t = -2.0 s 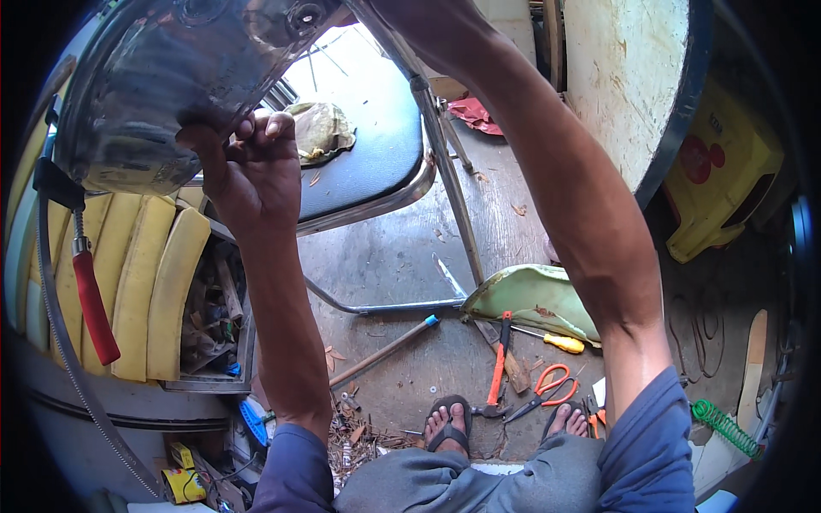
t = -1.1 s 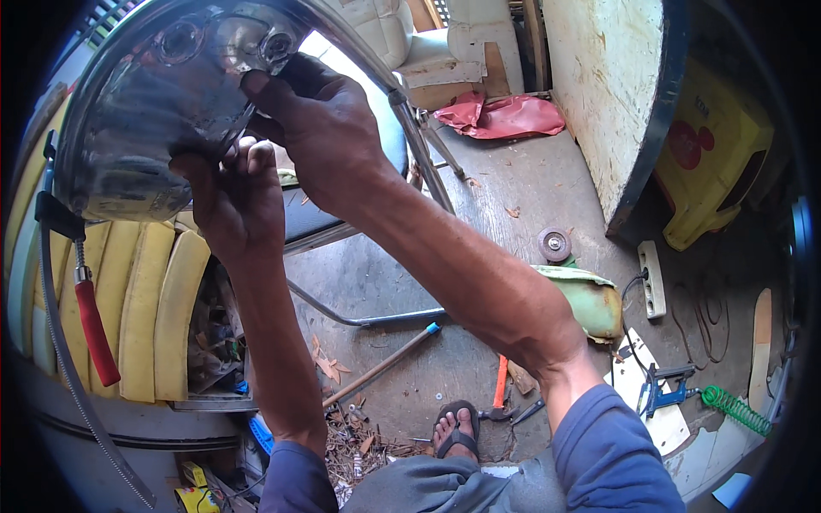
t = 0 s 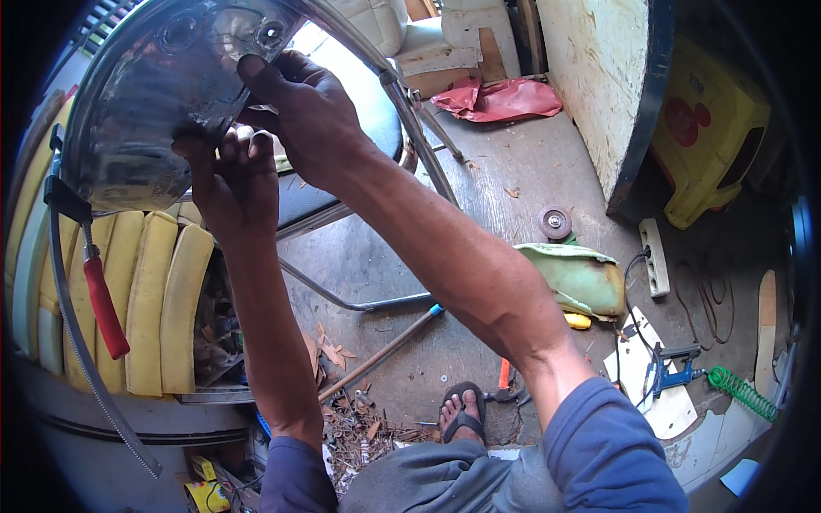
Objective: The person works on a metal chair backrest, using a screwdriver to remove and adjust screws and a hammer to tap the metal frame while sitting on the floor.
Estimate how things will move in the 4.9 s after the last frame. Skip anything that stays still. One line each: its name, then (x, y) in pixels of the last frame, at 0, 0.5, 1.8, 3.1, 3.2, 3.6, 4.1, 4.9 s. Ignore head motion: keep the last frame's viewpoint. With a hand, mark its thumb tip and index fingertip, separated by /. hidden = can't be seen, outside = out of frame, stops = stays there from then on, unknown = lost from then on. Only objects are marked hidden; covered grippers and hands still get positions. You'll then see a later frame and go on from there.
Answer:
right hand: (248, 64)/(247, 70) (245, 63)/(248, 74) (246, 65)/(241, 77) (243, 66)/(234, 64) (240, 67)/(231, 64) (240, 69)/(232, 70) (243, 68)/(234, 78) (247, 63)/(239, 85)

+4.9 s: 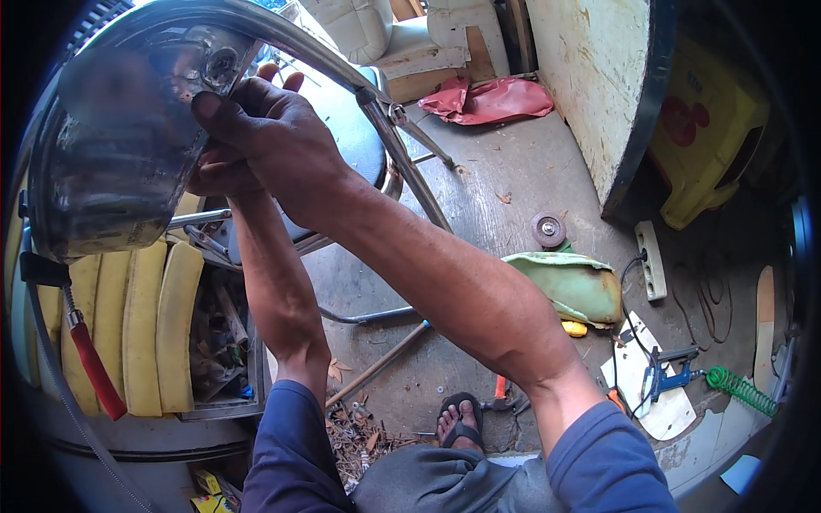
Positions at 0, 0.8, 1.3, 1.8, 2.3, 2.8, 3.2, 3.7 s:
metal folding chair with shiny backrest: (128, 144) (130, 133) (164, 101) (153, 123) (143, 147) (144, 136) (138, 140) (135, 131)
left hand: (164, 119)/(213, 55) (160, 140)/(204, 67) (175, 109)/(207, 53) (164, 119)/(180, 77) (196, 129)/(190, 67) (204, 120)/(185, 88) (178, 132)/(191, 60) (187, 110)/(188, 78)
right hand: (203, 98)/(201, 118) (208, 113)/(212, 108) (363, 219)/(364, 201) (340, 57)/(345, 30) (220, 45)/(243, 46) (222, 46)/(239, 49) (214, 41)/(244, 61) (219, 36)/(240, 60)

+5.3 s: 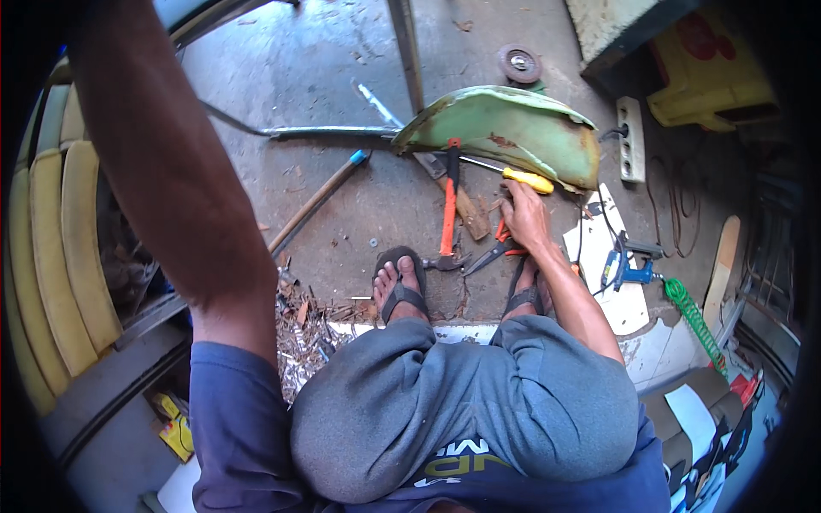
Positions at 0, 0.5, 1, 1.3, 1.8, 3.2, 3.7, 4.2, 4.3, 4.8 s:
small metal screw: hidden (502, 192) (438, 47) hidden hidden hidden hidden hidden hidden hidden
right hand: (507, 202)/(505, 185) (502, 193)/(503, 186) (451, 47)/(450, 36) unknown

